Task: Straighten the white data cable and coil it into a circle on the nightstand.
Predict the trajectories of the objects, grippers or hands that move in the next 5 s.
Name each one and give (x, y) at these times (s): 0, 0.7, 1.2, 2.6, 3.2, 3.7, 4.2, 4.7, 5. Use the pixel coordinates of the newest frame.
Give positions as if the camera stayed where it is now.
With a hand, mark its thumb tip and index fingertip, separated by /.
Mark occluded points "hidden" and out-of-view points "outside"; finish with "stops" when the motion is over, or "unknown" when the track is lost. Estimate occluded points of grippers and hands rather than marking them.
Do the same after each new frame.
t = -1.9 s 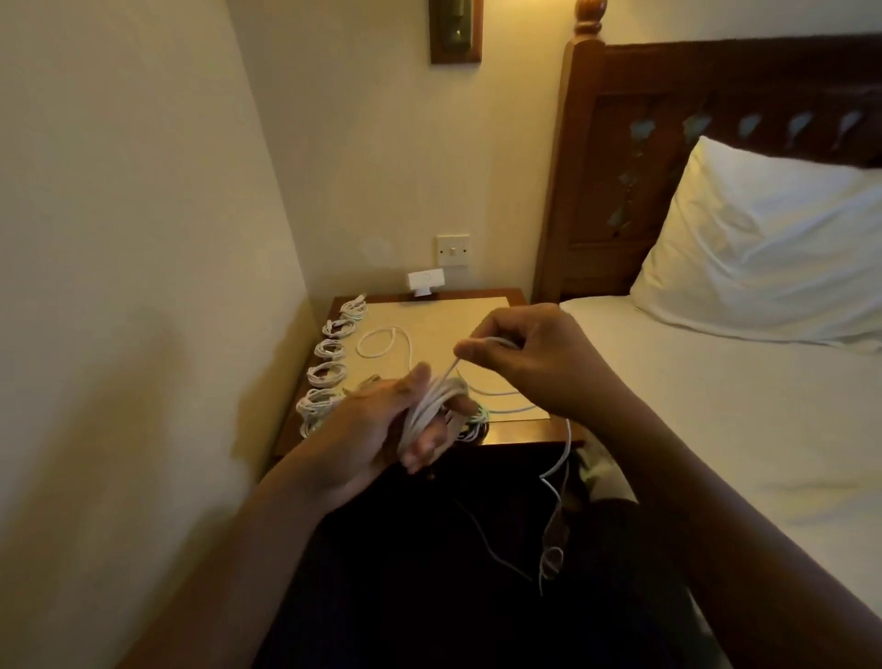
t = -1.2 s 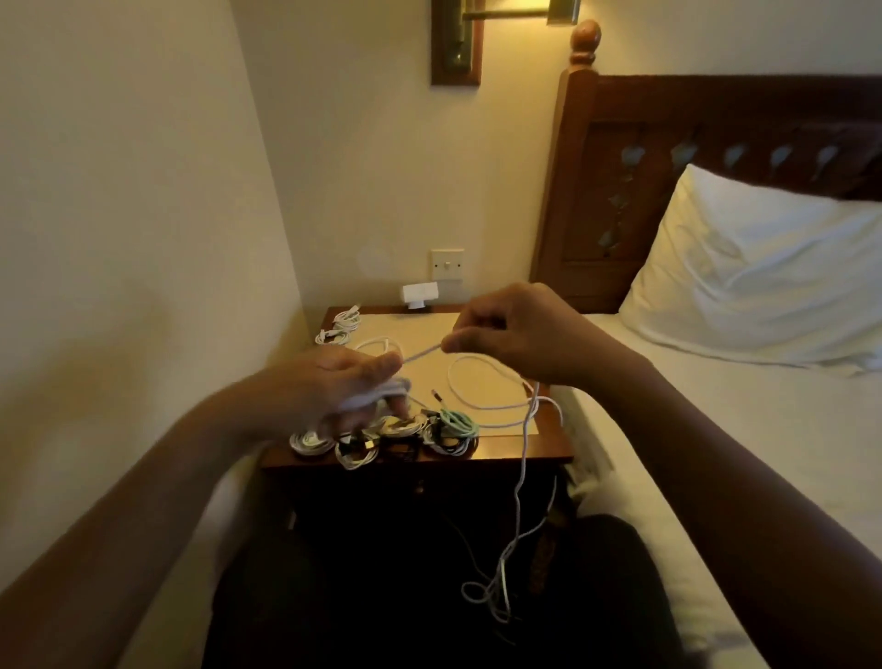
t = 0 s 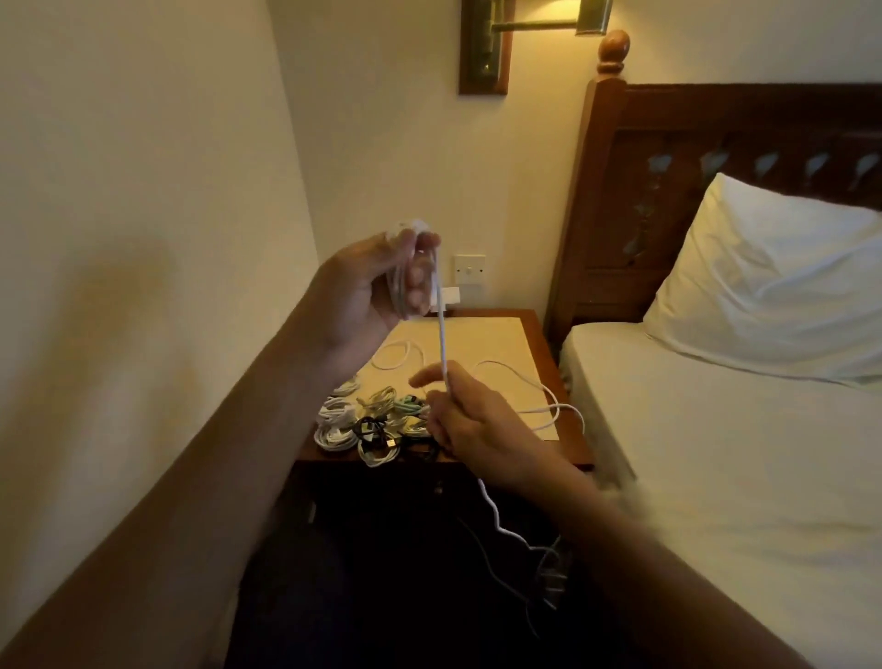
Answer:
long white data cable: (413, 262) (408, 347) (421, 374) (432, 296) (445, 390) (423, 390) (339, 270) (380, 308) (297, 327)
left hand: (411, 233)/(437, 251) (399, 303)/(442, 349) (428, 319)/(448, 374) (420, 255)/(455, 270) (448, 351)/(474, 404) (451, 351)/(437, 380) (352, 250)/(339, 275) (395, 288)/(381, 316) (303, 293)/(291, 308)
right hand: (431, 394)/(411, 389) (467, 345)/(454, 373) (438, 372)/(444, 389) (443, 415)/(436, 437) (496, 353)/(485, 373) (443, 391)/(453, 401) (557, 382)/(554, 397) (575, 394)/(561, 419) (611, 410)/(595, 441)

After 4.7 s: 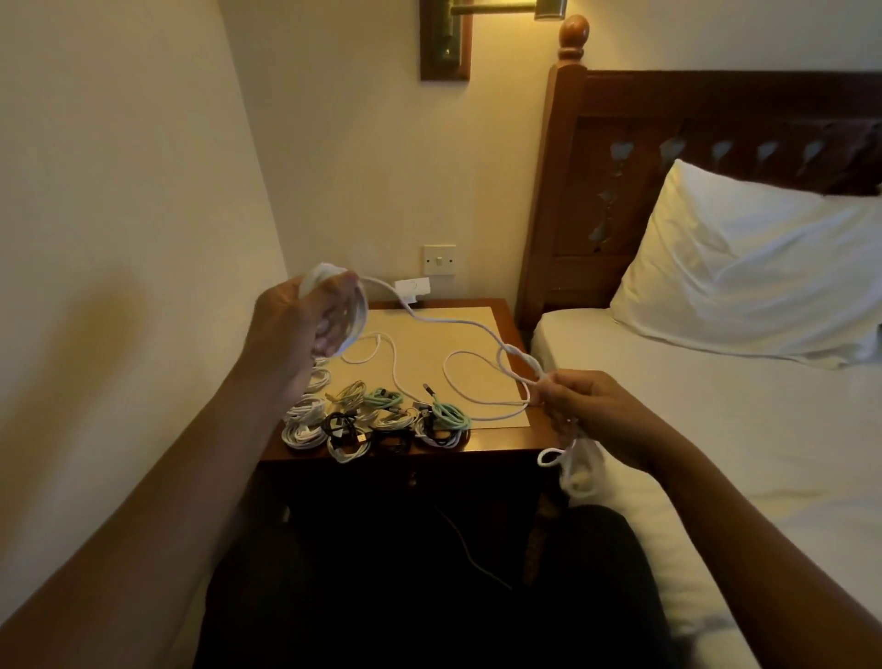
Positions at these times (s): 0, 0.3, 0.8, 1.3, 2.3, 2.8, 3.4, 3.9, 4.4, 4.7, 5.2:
long white data cable: (339, 301) (252, 323) (258, 326) (335, 284) (387, 386) (380, 403) (361, 334) (405, 416) (372, 431) (385, 424) (382, 450)
left hand: (353, 279)/(338, 308) (258, 287)/(246, 304) (258, 287)/(243, 307) (355, 249)/(337, 279) (391, 325)/(388, 355) (382, 351)/(407, 410) (376, 314)/(383, 330) (440, 454)/(427, 414) (394, 439)/(399, 433) (414, 425)/(410, 430) (407, 432)/(412, 444)
right hand: (541, 380)/(528, 407) (577, 395)/(563, 427) (596, 475)/(607, 486) (485, 387)/(451, 458) (423, 389)/(409, 406) (385, 406)/(390, 419) (391, 470)/(383, 478) (448, 405)/(447, 389) (465, 442)/(447, 435) (443, 437)/(423, 427) (433, 434)/(430, 445)

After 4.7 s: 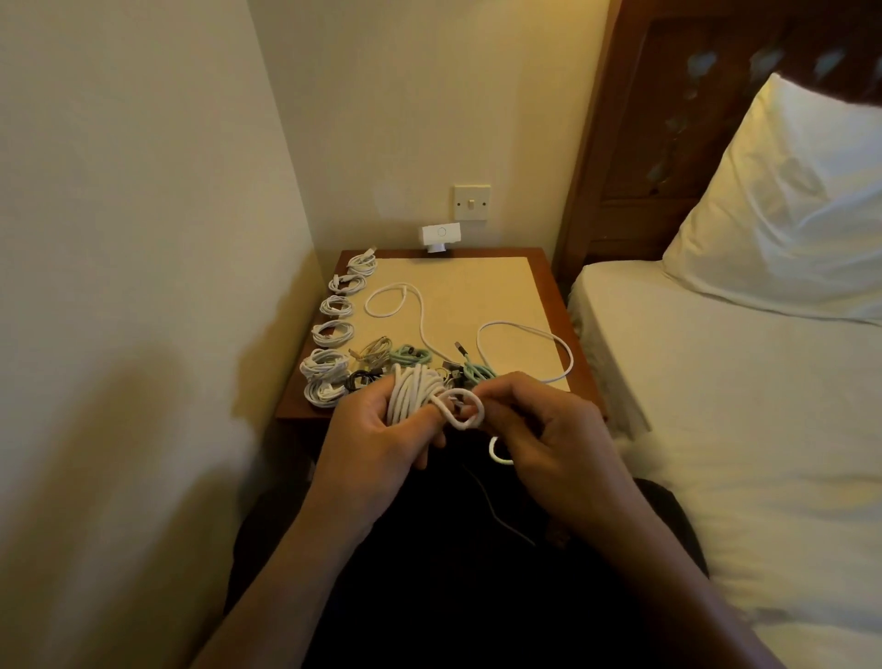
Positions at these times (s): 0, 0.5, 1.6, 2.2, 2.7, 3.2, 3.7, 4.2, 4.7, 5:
long white data cable: (416, 395) (413, 423) (368, 415) (389, 414) (402, 429) (443, 474) (465, 475) (499, 407) (466, 402) (437, 414)
left hand: (450, 396)/(446, 401) (442, 404)/(447, 416) (384, 403)/(383, 386) (421, 413)/(421, 405) (418, 427)/(426, 436) (447, 469)/(456, 468) (496, 457)/(466, 410) (436, 486)/(446, 487) (476, 382)/(479, 381) (458, 372)/(431, 434)
right hand: (484, 411)/(462, 399) (473, 409)/(468, 419) (483, 428)/(485, 429) (478, 418)/(475, 425) (485, 435)/(482, 372) (443, 495)/(440, 465) (477, 459)/(483, 458) (511, 382)/(511, 397) (477, 378)/(470, 362) (450, 401)/(438, 416)

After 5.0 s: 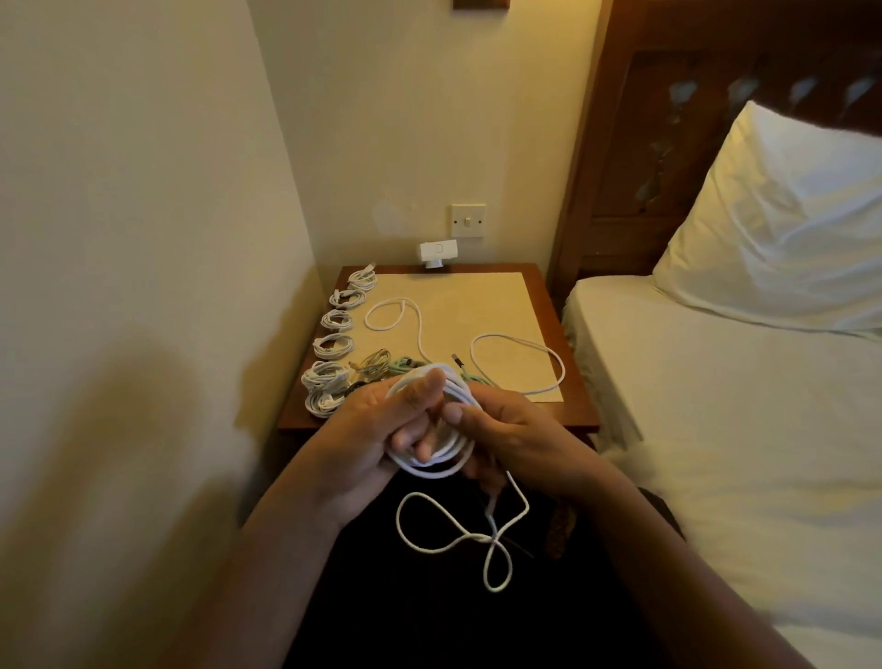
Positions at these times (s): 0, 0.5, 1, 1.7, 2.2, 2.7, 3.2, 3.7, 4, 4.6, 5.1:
long white data cable: (433, 419) (398, 338) (404, 427) (450, 391) (419, 422) (422, 375) (391, 395) (423, 349) (418, 403) (350, 296) (412, 331)
left hand: (452, 379)/(427, 438) (380, 306)/(406, 320) (407, 399)/(388, 437) (462, 326)/(459, 375) (422, 360)/(424, 402) (433, 352)/(433, 370) (388, 370)/(381, 398) (443, 349)/(443, 340) (451, 418)/(448, 405) (392, 316)/(357, 314) (442, 319)/(433, 340)
right hand: (445, 408)/(434, 422) (421, 473)/(420, 494) (503, 353)/(498, 360) (546, 428)/(540, 368) (501, 362)/(491, 382) (412, 450)/(430, 460) (491, 357)/(483, 378) (405, 443)/(418, 460) (454, 406)/(462, 404) (738, 261)/(733, 276) (688, 353)/(676, 329)

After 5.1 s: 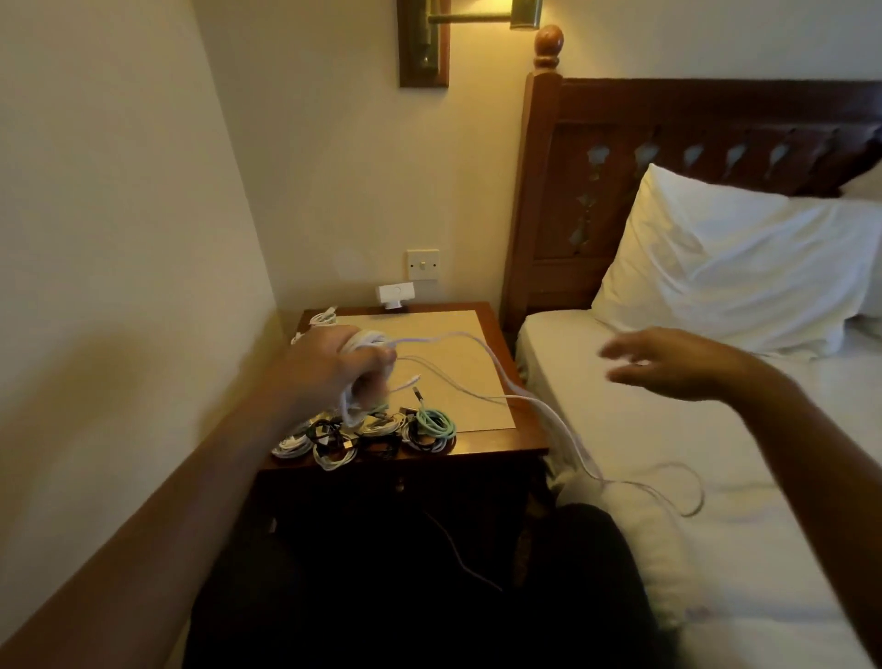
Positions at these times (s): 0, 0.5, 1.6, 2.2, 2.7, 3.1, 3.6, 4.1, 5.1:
long white data cable: (367, 366) (296, 394) (392, 438) (332, 374) (384, 444) (369, 377) (338, 416) (304, 338) (348, 364)
left hand: (393, 354)/(386, 372) (315, 361)/(297, 382) (406, 454)/(393, 469) (351, 355)/(370, 389) (410, 447)/(401, 463) (377, 349)/(394, 382) (367, 413)/(369, 417) (294, 291)/(299, 305) (352, 342)/(343, 367)
right hand: (608, 374)/(599, 355) (504, 353)/(505, 376) (405, 424)/(396, 426) (378, 502)/(373, 509) (435, 373)/(433, 379) (375, 487)/(369, 490) (493, 338)/(488, 349) (690, 385)/(686, 386) (413, 482)/(404, 492)

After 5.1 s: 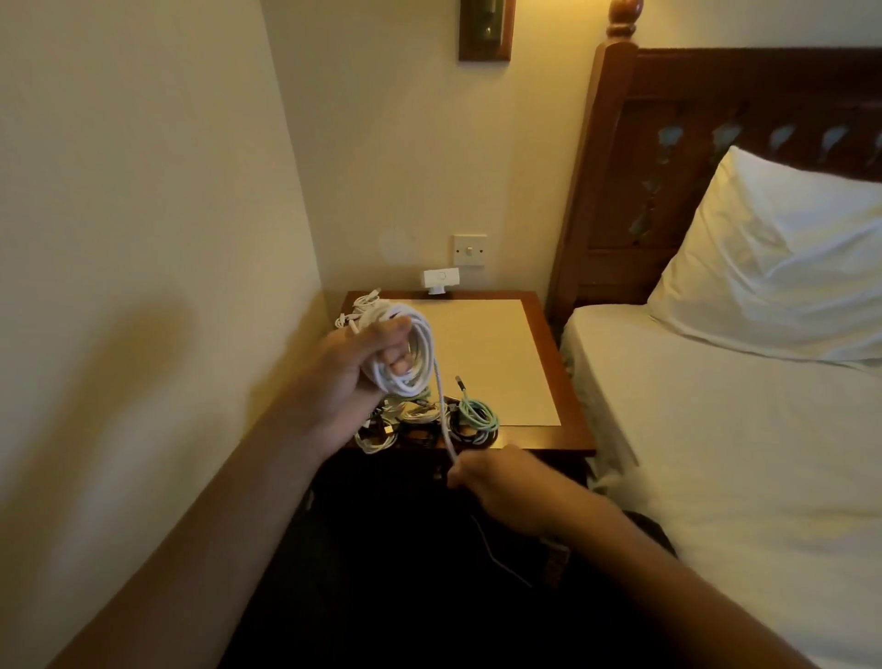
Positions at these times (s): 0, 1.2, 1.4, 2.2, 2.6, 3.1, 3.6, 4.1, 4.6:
long white data cable: (398, 349) (428, 406) (436, 427) (438, 431) (442, 414) (440, 432) (434, 440) (430, 388) (383, 398)
left hand: (407, 327)/(396, 352) (454, 375)/(435, 411) (457, 419)/(445, 446) (448, 456)/(461, 419) (451, 392)/(430, 384) (452, 414)/(441, 438) (450, 424)/(438, 444) (447, 372)/(432, 382) (392, 406)/(388, 414)
right hand: (457, 474)/(447, 484) (433, 414)/(438, 426) (469, 363)/(466, 358) (444, 445)/(453, 415) (460, 410)/(447, 381) (457, 407)/(432, 409) (468, 367)/(456, 381) (429, 411)/(435, 428) (529, 368)/(513, 387)

